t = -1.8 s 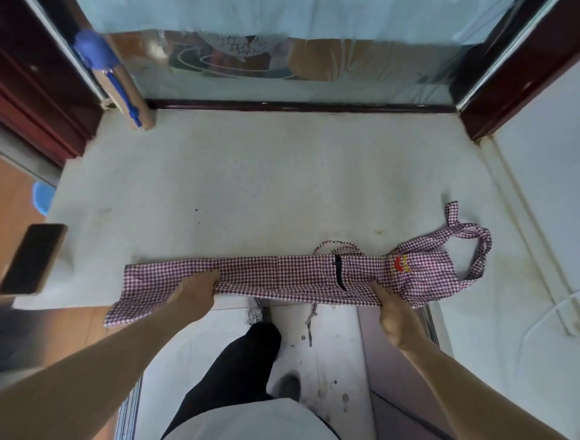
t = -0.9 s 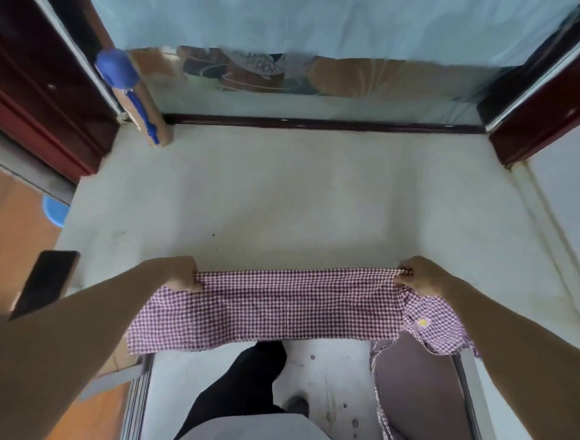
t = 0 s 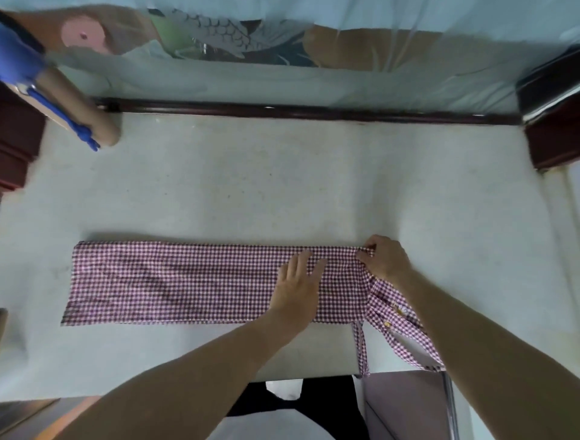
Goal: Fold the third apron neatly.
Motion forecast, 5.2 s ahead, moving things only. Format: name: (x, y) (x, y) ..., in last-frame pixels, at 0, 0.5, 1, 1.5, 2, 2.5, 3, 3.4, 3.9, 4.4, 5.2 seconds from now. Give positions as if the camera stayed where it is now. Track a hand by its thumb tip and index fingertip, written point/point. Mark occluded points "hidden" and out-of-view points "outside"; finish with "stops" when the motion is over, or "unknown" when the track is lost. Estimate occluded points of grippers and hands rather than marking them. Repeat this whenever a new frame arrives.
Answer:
red and white checkered apron: (258, 283) (280, 284) (313, 287) (316, 285) (296, 288) (274, 293) (255, 292) (274, 277) (268, 281) (298, 281) (304, 284)
left hand: (308, 286)/(321, 253) (336, 280)/(340, 250) (343, 286)/(344, 249) (353, 284)/(345, 245) (349, 315)/(334, 255) (333, 319)/(317, 259) (318, 294)/(283, 255) (295, 290)/(257, 251) (323, 274)/(304, 241) (363, 292)/(353, 261) (365, 294)/(357, 261)
right hand: (357, 252)/(365, 249) (407, 305)/(407, 295) (521, 333)/(537, 337) (545, 258)/(522, 255) (534, 244)/(527, 245) (518, 239)/(519, 233) (485, 247)/(498, 234) (333, 279)/(342, 248) (379, 286)/(385, 256) (494, 293)/(487, 279) (373, 300)/(369, 272)

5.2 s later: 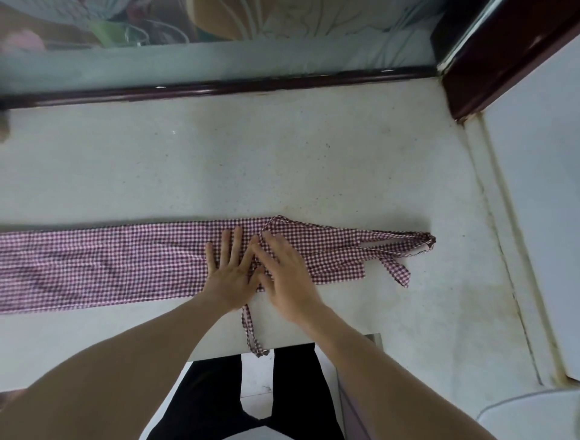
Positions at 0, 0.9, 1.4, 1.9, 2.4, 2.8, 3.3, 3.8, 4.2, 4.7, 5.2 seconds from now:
red and white checkered apron: (181, 260) (164, 259) (159, 263) (166, 265) (170, 268) (170, 265) (177, 257) (141, 259) (133, 261) (133, 261) (181, 256)
left hand: (262, 266)/(252, 234) (120, 257)/(127, 217) (89, 261)/(97, 238) (22, 276)/(28, 269) (36, 302)/(16, 279) (59, 269)/(15, 257) (45, 276)/outside (189, 261)/(191, 235) (198, 267)/(194, 239) (205, 249)/(191, 235) (272, 257)/(265, 229)
right hand: (261, 270)/(256, 243) (201, 246)/(187, 213) (197, 250)/(209, 233) (231, 272)/(219, 260) (229, 272)/(221, 269) (245, 266)/(227, 252) (257, 260)/(250, 254) (252, 256)/(251, 252) (301, 264)/(294, 256) (346, 245)/(351, 239) (363, 250)/(356, 240)

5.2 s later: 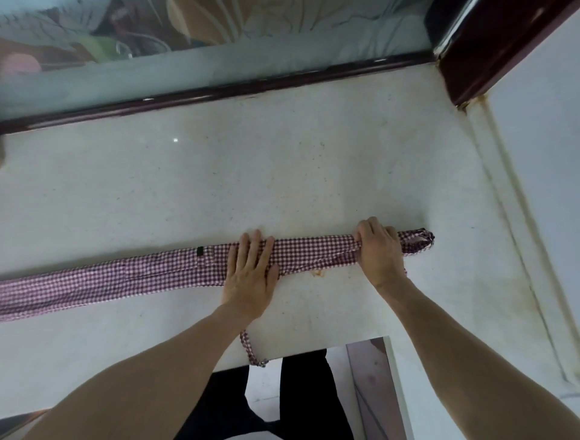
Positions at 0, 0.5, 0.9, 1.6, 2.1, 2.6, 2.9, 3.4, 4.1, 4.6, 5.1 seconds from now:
red and white checkered apron: (181, 269) (200, 264) (201, 264) (210, 264) (211, 265) (217, 269) (213, 271) (196, 273) (186, 274) stops
left hand: (274, 265)/(266, 237) (267, 267)/(261, 239) (267, 266)/(261, 238) (286, 260)/(279, 230) (321, 278)/(315, 246) (367, 281)/(357, 262) (365, 260)/(348, 251) (339, 258)/(335, 252) (313, 287)/(315, 278) (309, 268)/(306, 257) (304, 277)/(301, 262)
right hand: (368, 251)/(360, 242) (428, 249)/(413, 235) (417, 263)/(427, 247) (339, 272)/(344, 231) (401, 250)/(398, 244) (396, 249)/(389, 231) (340, 265)/(339, 243) (341, 277)/(342, 251) (332, 281)/(337, 258) (337, 273)/(349, 259) (328, 265)/(340, 270)

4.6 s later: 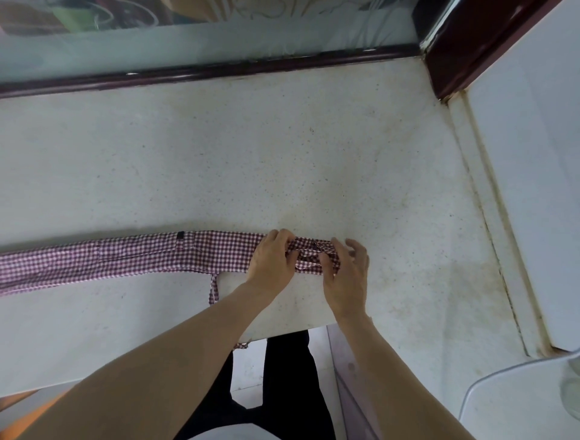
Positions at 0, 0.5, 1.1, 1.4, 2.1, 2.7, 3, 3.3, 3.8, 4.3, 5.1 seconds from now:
red and white checkered apron: (168, 253) (168, 254) (122, 263) (103, 265) (81, 266) (75, 276) (102, 293) (121, 274) (197, 233) (249, 207) (241, 139)
left hand: (295, 249)/(292, 238) (290, 258)/(287, 244) (241, 252)/(247, 251) (222, 269)/(234, 257) (197, 253)/(201, 240) (187, 252)/(189, 241) (187, 245)/(190, 243) (183, 213)/(187, 213) (200, 143)/(223, 169) (213, 57)/(261, 94) (229, 67)/outside
right hand: (323, 254)/(334, 241) (314, 245)/(325, 250) (240, 242)/(259, 242) (221, 244)/(241, 247) (232, 258)/(261, 249) (206, 267)/(226, 250) (208, 239)/(229, 224) (182, 231)/(205, 214) (202, 167)/(227, 104) (271, 66)/(259, 12) (379, 132)/(373, 60)

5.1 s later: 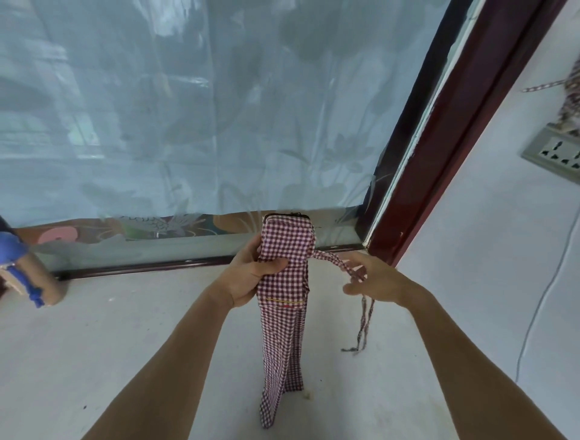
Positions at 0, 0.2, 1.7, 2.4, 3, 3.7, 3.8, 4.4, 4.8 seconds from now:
red and white checkered apron: (284, 290) (291, 289) (331, 282) (290, 307) (305, 298) (293, 284) (293, 287) (277, 291) (271, 291)
left hand: (288, 266)/(285, 236) (300, 275)/(302, 236) (310, 332)/(310, 329) (289, 268)/(303, 292) (305, 294)/(307, 283) (281, 279)/(299, 279) (270, 270)/(295, 283) (274, 284)/(289, 289) (260, 282)/(281, 285)
right hand: (340, 287)/(333, 261) (309, 256)/(304, 248) (353, 227)/(367, 217) (335, 288)/(311, 269) (317, 289)/(311, 280) (312, 280)/(301, 265) (313, 284)/(298, 271) (304, 289)/(303, 287) (296, 293)/(300, 280)

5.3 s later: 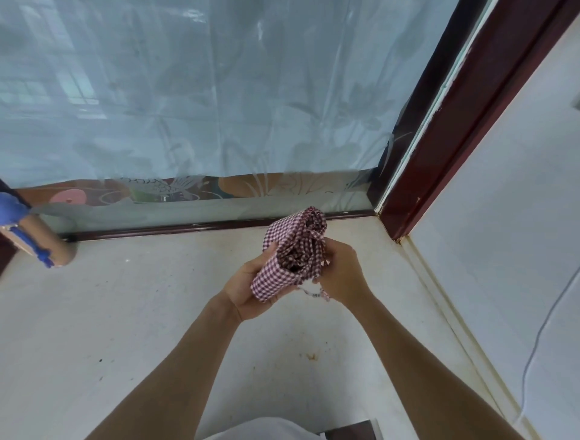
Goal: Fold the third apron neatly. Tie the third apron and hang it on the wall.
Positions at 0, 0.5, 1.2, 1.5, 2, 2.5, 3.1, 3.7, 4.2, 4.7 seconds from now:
red and white checkered apron: (289, 253) (288, 289) (245, 342) (245, 341) (245, 341) (252, 348) (250, 351) stops
left hand: (285, 253)/(298, 258) (290, 279)/(280, 282) (235, 338)/(233, 331) (246, 341)/(250, 334) (253, 329)/(251, 335) (248, 320)/(251, 327) (248, 329)/(252, 332) (262, 335)/(263, 332) (234, 340)/(234, 327) (248, 346)/(248, 331)
right hand: (309, 260)/(312, 262) (286, 276)/(287, 288) (245, 337)/(250, 346) (246, 344)/(256, 351) (337, 259)/(334, 265) (265, 323)/(264, 331) (253, 335)/(260, 337) (255, 339)/(254, 345) (262, 330)/(264, 344) (259, 333)/(262, 344)

